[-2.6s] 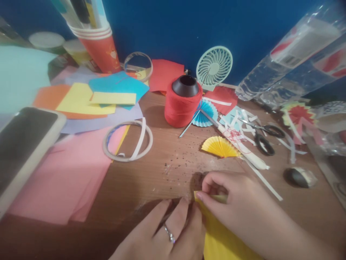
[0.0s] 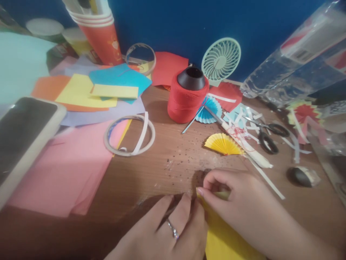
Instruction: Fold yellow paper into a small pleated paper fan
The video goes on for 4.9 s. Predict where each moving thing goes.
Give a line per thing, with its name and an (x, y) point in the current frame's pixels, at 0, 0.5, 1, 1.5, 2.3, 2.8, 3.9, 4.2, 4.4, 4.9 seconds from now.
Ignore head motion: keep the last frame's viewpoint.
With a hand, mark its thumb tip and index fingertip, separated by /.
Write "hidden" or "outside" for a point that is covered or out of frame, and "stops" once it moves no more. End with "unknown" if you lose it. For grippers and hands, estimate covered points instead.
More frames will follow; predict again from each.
yellow creased paper sheet: (225, 233) (226, 235) (223, 231) (211, 239) (200, 233) (200, 234) (194, 240) (194, 243) (195, 243) (197, 248)
right hand: (209, 188)/(210, 197) (207, 189)/(210, 197) (211, 189)/(212, 196) (212, 197)/(205, 203) (207, 191)/(209, 203) (211, 191)/(211, 202) (209, 195)/(212, 206) (209, 197)/(213, 210) (210, 199)/(214, 209) (211, 201)/(220, 210)

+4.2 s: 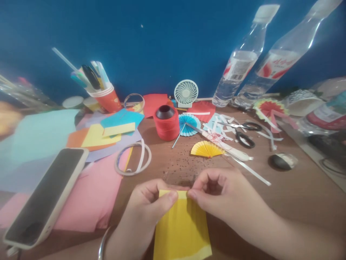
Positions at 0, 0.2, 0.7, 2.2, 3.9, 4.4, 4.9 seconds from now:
yellow creased paper sheet: (183, 225) (183, 224) (183, 225) (179, 217) (184, 214) (186, 216) (176, 200)
left hand: (178, 193)/(172, 207) (178, 194)/(171, 208) (178, 195)/(168, 209) (167, 191)/(159, 205) unknown
right hand: (192, 191)/(197, 200) (193, 192)/(198, 200) (193, 194)/(201, 199) (195, 184)/(201, 187) (190, 190)/(193, 193) (195, 183)/(200, 192) (207, 157)/(207, 162)

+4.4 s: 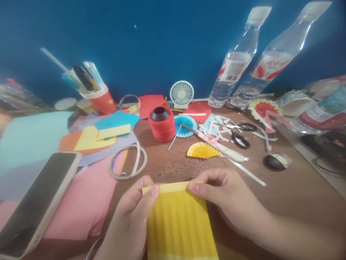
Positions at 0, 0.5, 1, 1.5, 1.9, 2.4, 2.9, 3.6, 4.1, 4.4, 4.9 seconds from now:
yellow creased paper sheet: (180, 222) (172, 204) (180, 195) (160, 171) (178, 196) (177, 191) (176, 195) stops
black-handled scissors: (236, 130) (236, 130) (236, 130) (236, 130) (236, 130) (236, 130) (236, 130) (235, 131) (247, 109) (248, 108) (240, 118)
white paper strip scrap: hidden hidden hidden hidden hidden hidden hidden hidden (227, 97) (220, 87) (207, 107)
left hand: (160, 187)/(153, 201) (151, 175)/(151, 184) (154, 175)/(156, 184) (130, 172)/(145, 166) outside/(196, 241) (188, 229)/(202, 199) (147, 188)/(154, 161) (161, 199)/(175, 190) (163, 203)/(177, 194) (168, 181)/(176, 167) (204, 118)/(203, 120)
right hand: (190, 187)/(195, 196) (202, 160)/(202, 164) (195, 165)/(196, 169) (232, 132)/(227, 132) (211, 142)/(212, 137) (229, 127)/(224, 129) (241, 138)/(239, 136) (248, 135)/(244, 133) (250, 119)/(254, 109) (246, 120)/(245, 105) (238, 125)/(239, 108)

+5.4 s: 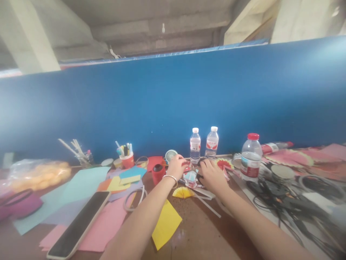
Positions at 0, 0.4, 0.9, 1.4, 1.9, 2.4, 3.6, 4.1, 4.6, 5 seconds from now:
yellow creased paper sheet: (165, 223) (165, 223) (165, 223) (165, 223) (165, 223) (165, 223) (164, 225) (161, 205) (166, 172) (147, 165)
black-handled scissors: (199, 168) (197, 169) (197, 171) (208, 171) (209, 173) (208, 174) (189, 177) (178, 196) (189, 174) (179, 186)
white paper strip scrap: (187, 161) (186, 161) (184, 162) (185, 168) hidden hidden hidden hidden hidden hidden
left hand: (188, 165)/(189, 164) (187, 167)/(188, 167) (184, 163)/(186, 164) (186, 168)/(185, 174) (191, 171)/(190, 172) (193, 171)/(192, 168) (166, 215)/(165, 196) (161, 182)/(161, 178) (181, 192)/(181, 199) (166, 177)/(167, 193)
right hand: (204, 174)/(201, 167) (202, 177)/(200, 169) (201, 176)/(200, 169) (210, 173)/(212, 167) (210, 174)/(213, 168) (210, 174)/(213, 169) (185, 178)/(188, 181) (177, 201)/(180, 202) (179, 181)/(184, 184) (178, 197)/(179, 200)

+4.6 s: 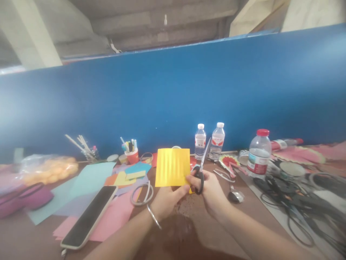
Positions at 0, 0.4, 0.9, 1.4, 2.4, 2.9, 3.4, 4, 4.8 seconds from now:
yellow creased paper sheet: (173, 168) (155, 160) (154, 168) (156, 168) (156, 168) (156, 167) (155, 166) (155, 166) (172, 184)
black-handled scissors: (201, 170) (193, 183) (186, 193) (186, 195) (185, 195) (184, 193) (184, 193) (187, 191) (205, 164)
left hand: (189, 187)/(189, 194) (174, 172)/(176, 188) (175, 178)/(179, 194) (176, 179)/(179, 193) (176, 179)/(180, 194) (175, 178)/(180, 193) (175, 176)/(180, 193) (175, 176)/(180, 193) (150, 171)/(140, 177)
right hand: (187, 177)/(192, 179) (188, 192)/(188, 195) (182, 208)/(185, 214) (180, 210)/(185, 215) (180, 209)/(184, 214) (179, 209)/(186, 215) (179, 208)/(189, 215) (180, 202)/(188, 220) (193, 176)/(195, 177)

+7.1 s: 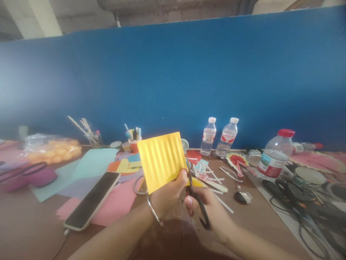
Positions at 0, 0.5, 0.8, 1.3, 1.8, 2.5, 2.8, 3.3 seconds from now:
yellow creased paper sheet: (162, 161) (162, 161) (162, 161) (164, 156) (186, 168) (187, 213) stops
black-handled scissors: (193, 191) (193, 190) (193, 189) (209, 169) stops
left hand: (183, 170)/(185, 175) (182, 169)/(183, 175) (182, 169)/(182, 177) (183, 166)/(183, 181) (184, 175)/(189, 174) (164, 192)/(181, 185) (164, 198)/(180, 192) (166, 199)/(181, 193)
right hand: (185, 198)/(193, 210) (185, 198)/(195, 211) (185, 197)/(197, 211) (204, 176)/(209, 171) (218, 161)/(213, 161) (215, 165)/(211, 165) (224, 168)/(218, 165) (228, 168)/(222, 164)

